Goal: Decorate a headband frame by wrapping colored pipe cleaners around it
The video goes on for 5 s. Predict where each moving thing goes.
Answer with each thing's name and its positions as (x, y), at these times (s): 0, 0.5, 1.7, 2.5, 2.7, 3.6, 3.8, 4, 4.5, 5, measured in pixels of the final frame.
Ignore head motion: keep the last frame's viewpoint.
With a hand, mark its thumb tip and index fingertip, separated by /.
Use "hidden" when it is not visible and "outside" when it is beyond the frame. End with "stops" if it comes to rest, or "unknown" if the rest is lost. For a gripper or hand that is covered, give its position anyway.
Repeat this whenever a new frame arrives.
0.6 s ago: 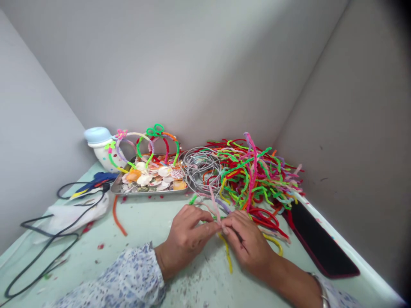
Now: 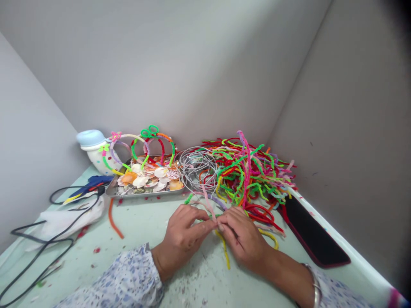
light pink pipe cleaner: (211, 208) (209, 213) (213, 222) (212, 222) (213, 222) (207, 212) (206, 212) (206, 212) (207, 217) (211, 227)
left hand: (209, 226)/(218, 225) (213, 224)/(216, 221) (214, 223)/(214, 223) (214, 223)/(214, 228) (213, 224)/(213, 228) (206, 214)/(203, 198) (212, 218)/(206, 205) (215, 220)/(213, 216) (218, 223)/(217, 228) (218, 225)/(209, 238)
right hand: (222, 224)/(219, 230) (221, 224)/(217, 229) (221, 224)/(216, 226) (220, 224)/(216, 227) (220, 223)/(216, 226) (223, 219)/(220, 221) (225, 218)/(221, 219) (224, 219)/(219, 220) (222, 224)/(215, 223) (221, 227)/(213, 226)

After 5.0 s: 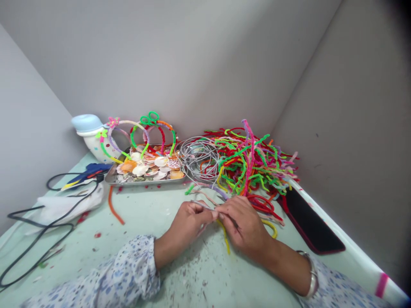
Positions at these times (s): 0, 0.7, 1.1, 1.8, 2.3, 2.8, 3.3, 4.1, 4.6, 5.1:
light pink pipe cleaner: (213, 214) (214, 214) (203, 231) (211, 223) (209, 229) (208, 233) (210, 235) (205, 218) (204, 208) (205, 200)
left hand: (221, 212)/(211, 224) (220, 213)/(211, 223) (216, 209)/(209, 223) (204, 205)/(206, 203) (210, 210)/(213, 203) (213, 212)/(214, 213) (214, 214)/(214, 215) (216, 215)/(212, 217) stops
right hand: (223, 214)/(215, 213) (223, 215)/(216, 218) (223, 217)/(218, 220) (228, 206)/(222, 205) (224, 211)/(218, 213) (222, 215)/(216, 215) stops

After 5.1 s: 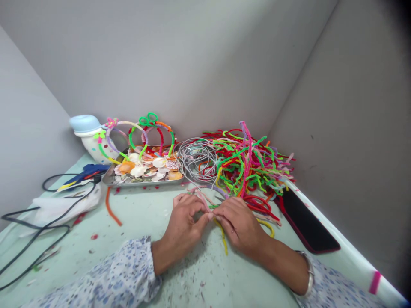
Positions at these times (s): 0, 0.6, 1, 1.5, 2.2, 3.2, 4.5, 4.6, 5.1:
light pink pipe cleaner: (203, 201) (205, 198) (205, 198) (206, 197) (210, 196) (211, 195) (211, 206) (212, 207) (214, 209)
left hand: (212, 214)/(211, 219) (211, 212)/(209, 219) (210, 211)/(209, 218) (211, 211)/(210, 214) (213, 211)/(216, 213) (211, 212)/(219, 214) (213, 211)/(217, 212) stops

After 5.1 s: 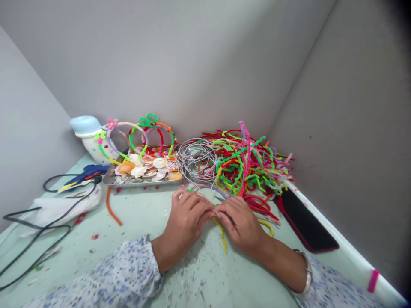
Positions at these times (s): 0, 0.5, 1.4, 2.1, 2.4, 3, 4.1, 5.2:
light pink pipe cleaner: (213, 209) (212, 209) (212, 211) (212, 212) (212, 212) (212, 211) (214, 208) (208, 227)
left hand: (213, 210)/(214, 210) (212, 211)/(214, 212) (211, 211)/(211, 215) (211, 212)/(211, 217) (211, 211)/(210, 218) (211, 211)/(211, 218) (206, 208)/(213, 206) (214, 212)/(215, 213)

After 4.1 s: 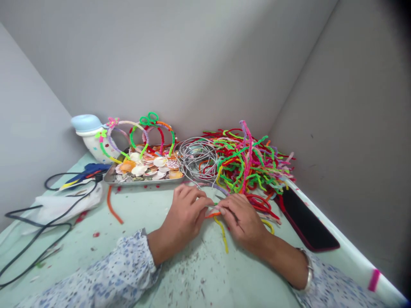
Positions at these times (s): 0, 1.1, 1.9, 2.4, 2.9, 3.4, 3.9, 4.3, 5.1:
light pink pipe cleaner: (215, 207) (209, 226) (207, 209) (206, 206) (207, 204) (208, 203) (208, 203) (208, 200) (213, 197)
left hand: (206, 207)/(214, 205) (215, 211)/(215, 212) (214, 211)/(210, 215) (215, 213)/(212, 214) (215, 212)/(212, 212) (213, 210)/(212, 217) (215, 211)/(212, 215) (214, 209)/(211, 217) (212, 209)/(216, 210)

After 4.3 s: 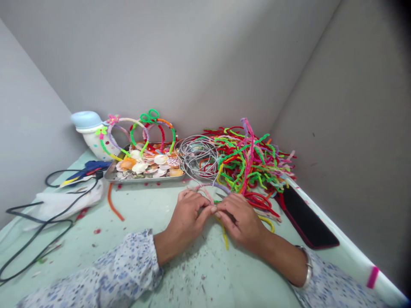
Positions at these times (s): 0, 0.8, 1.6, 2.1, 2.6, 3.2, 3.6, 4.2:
light pink pipe cleaner: (209, 198) (215, 195) (214, 195) (216, 194) (217, 194) (217, 193) (218, 193) (214, 193)
left hand: (215, 207)/(212, 214) (213, 206)/(218, 207) (215, 207)/(220, 207) (212, 208)/(221, 209) (211, 208)/(221, 209) (210, 208)/(220, 210) (211, 208)/(221, 209) (214, 206)/(220, 206)

